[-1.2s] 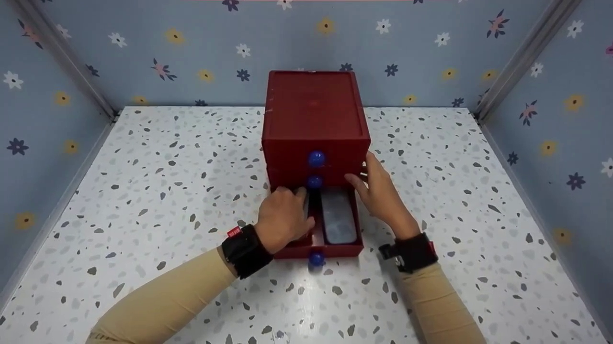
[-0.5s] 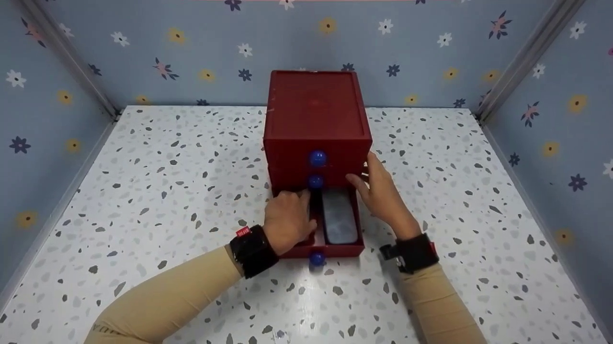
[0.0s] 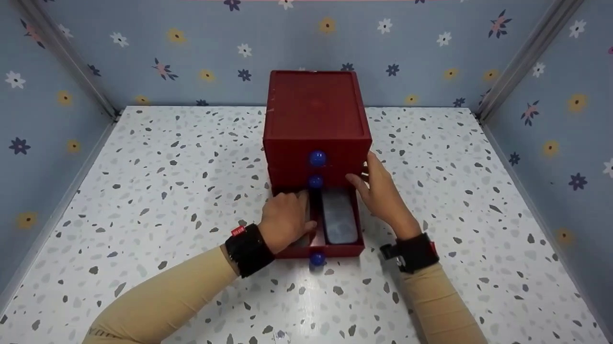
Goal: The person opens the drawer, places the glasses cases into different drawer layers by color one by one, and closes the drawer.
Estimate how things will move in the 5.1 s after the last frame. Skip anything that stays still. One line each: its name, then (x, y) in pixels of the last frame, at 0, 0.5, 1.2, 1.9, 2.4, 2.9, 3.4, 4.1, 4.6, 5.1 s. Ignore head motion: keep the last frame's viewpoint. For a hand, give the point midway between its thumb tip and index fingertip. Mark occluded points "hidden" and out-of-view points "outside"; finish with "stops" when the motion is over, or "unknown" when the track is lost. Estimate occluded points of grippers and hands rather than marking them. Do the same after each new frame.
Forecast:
red drawer with blue knob: (317, 249) (317, 249) (317, 249) (317, 249) (317, 249) (318, 249) (317, 240) (316, 221) (315, 209) (315, 199)
left hand: (300, 212) (302, 210) (301, 259) (307, 267) (312, 263) (314, 255) (314, 246) (314, 224) (313, 212) (311, 203)

